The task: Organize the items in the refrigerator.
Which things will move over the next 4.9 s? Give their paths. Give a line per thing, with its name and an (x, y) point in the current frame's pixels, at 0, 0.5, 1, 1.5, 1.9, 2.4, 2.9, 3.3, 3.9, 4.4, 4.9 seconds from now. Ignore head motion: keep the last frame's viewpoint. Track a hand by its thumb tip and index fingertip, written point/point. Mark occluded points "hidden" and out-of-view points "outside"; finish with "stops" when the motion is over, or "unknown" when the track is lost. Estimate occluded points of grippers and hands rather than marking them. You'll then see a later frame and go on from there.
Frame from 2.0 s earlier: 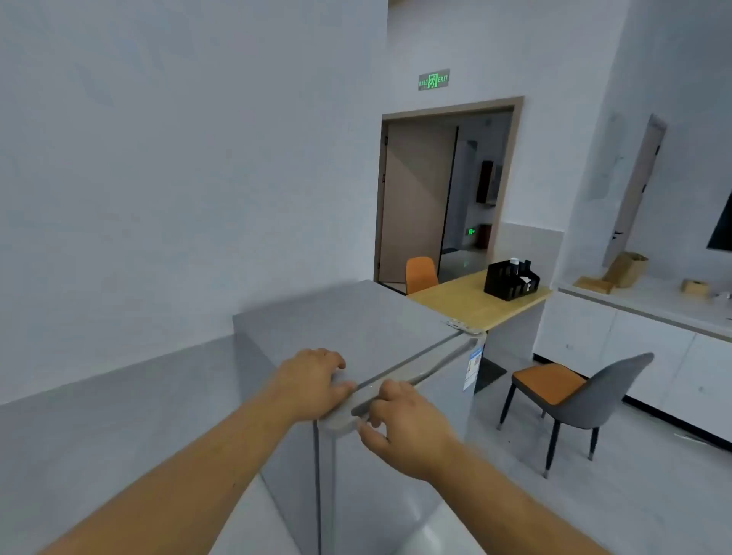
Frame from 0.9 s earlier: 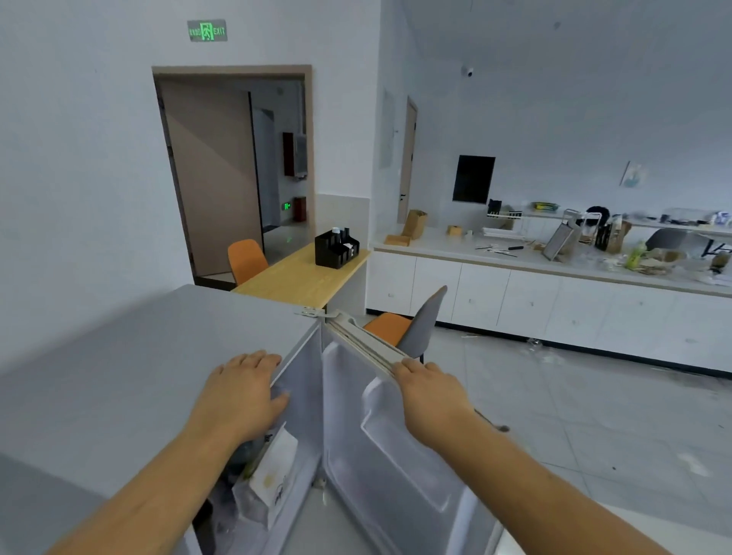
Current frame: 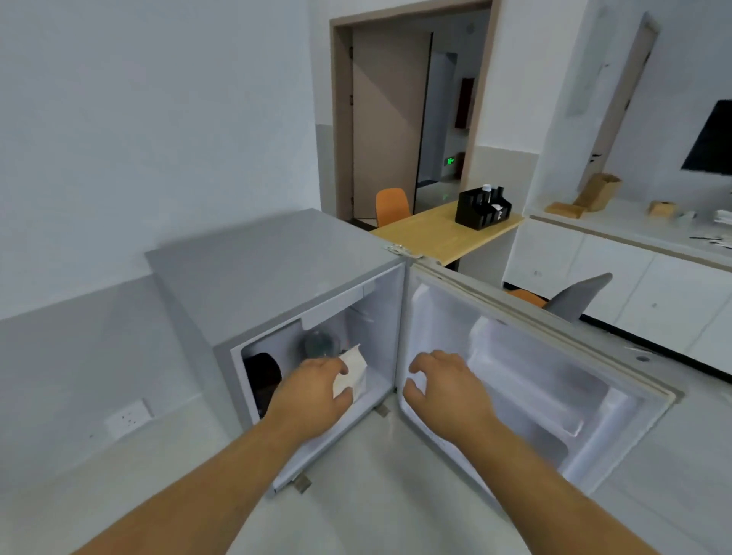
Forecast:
white bread bag with yellow label: (351, 373) (338, 378) (349, 372) (351, 343) (344, 344) stops
clear plastic cup: hidden hidden (294, 395) (294, 395) (294, 395) (316, 396) (336, 396) (333, 393) (307, 386) (325, 377) (336, 379)
left hand: (351, 389)/(344, 372) (327, 370)/(317, 362) (357, 373)/(345, 370) (361, 360)/(350, 357) (324, 375)/(332, 377) (308, 343)/(306, 342) (326, 400)/(322, 396) (316, 405)/(322, 406) (305, 387)/(306, 405) (341, 380)/(320, 373) (349, 385)/(326, 369)
right hand: (408, 379)/(412, 371) (333, 356)/(337, 366) (348, 354)/(346, 357) (355, 328)/(344, 318) (346, 341)/(349, 322) (338, 340)/(331, 337) (355, 391)/(353, 392) (351, 395)/(351, 388) (315, 388)/(315, 393) (343, 390)/(342, 397) (349, 397)/(347, 397)

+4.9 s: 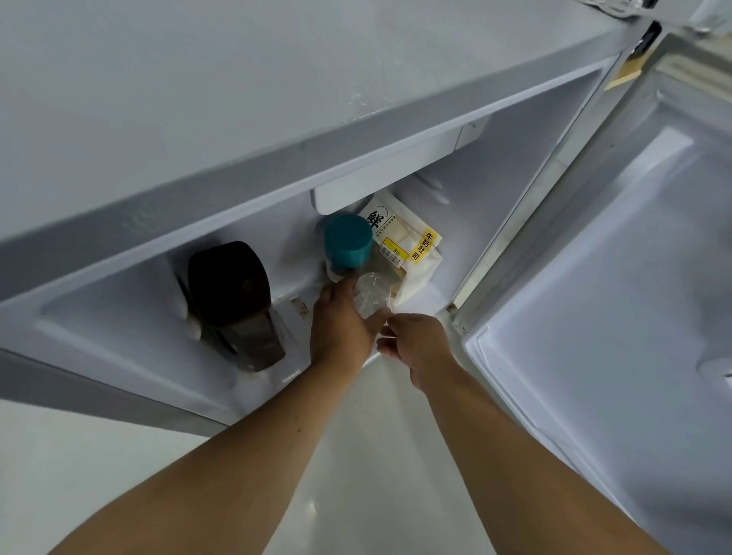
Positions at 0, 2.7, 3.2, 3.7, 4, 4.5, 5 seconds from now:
clear plastic cup: (372, 295) (364, 303) (364, 303) (358, 290) (364, 310) (431, 346) (433, 354)
clear plastic cup: (301, 311) hidden hidden hidden hidden (381, 315) (377, 324)
dark brown lidded container: hidden (243, 315) (257, 301) (271, 313) stops
left hand: (391, 309)/(355, 275) (292, 371)/(258, 347) unknown
right hand: (388, 323)/(385, 324) (248, 338)/(232, 302) (248, 338)/(235, 305) (345, 291)/(350, 264) (358, 315)/(365, 272) (424, 353)/(437, 312) (434, 365)/(446, 322)

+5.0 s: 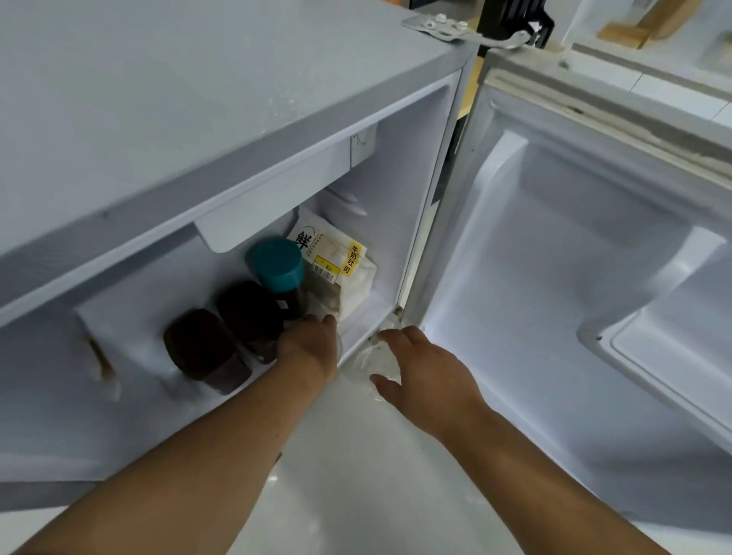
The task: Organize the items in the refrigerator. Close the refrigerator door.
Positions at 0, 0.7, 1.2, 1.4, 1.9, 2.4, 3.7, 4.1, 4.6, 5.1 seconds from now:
mini fridge door: (589, 292) (589, 292) (589, 292) (589, 292) (589, 292) (589, 292) (551, 318) (561, 337) (495, 343) (452, 333)
clear plastic cup: (375, 362) (398, 506) outside outside outside outside hidden hidden hidden hidden
clear plastic cup: (324, 341) (324, 523) outside outside outside outside hidden hidden hidden hidden
left hand: (329, 362)/(321, 331) outside/(322, 474) outside outside/(112, 539) outside/(107, 516) outside/(134, 532) (169, 103)/(198, 90) (141, 83)/(179, 73) (133, 81)/(174, 70) (130, 93)/(167, 69)
right hand: (374, 373)/(382, 329) (388, 541)/(387, 460) outside/(215, 543) outside/(147, 550) outside/(126, 531) outside/(189, 524) outside outside unknown

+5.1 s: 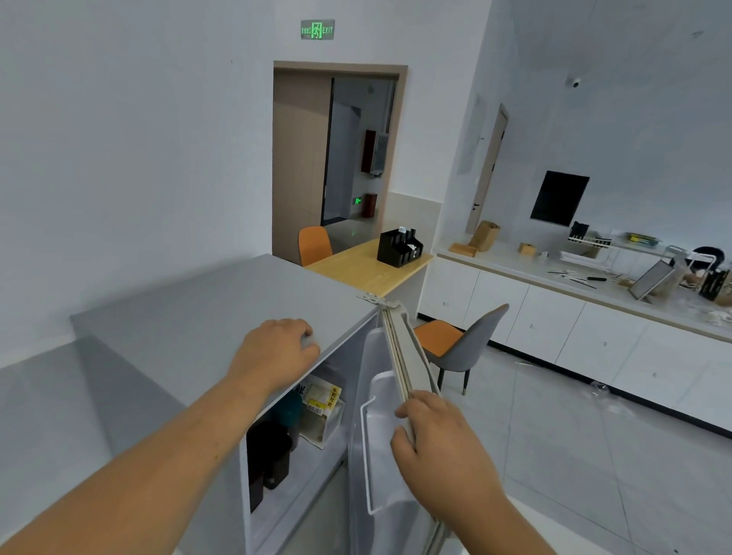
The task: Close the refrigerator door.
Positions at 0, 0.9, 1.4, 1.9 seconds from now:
mini fridge door: (398, 446) (391, 451) (349, 448) (324, 446)
right hand: (401, 420)/(393, 403) (398, 424)/(388, 399) (355, 434)/(347, 407) (288, 413)/(299, 383)

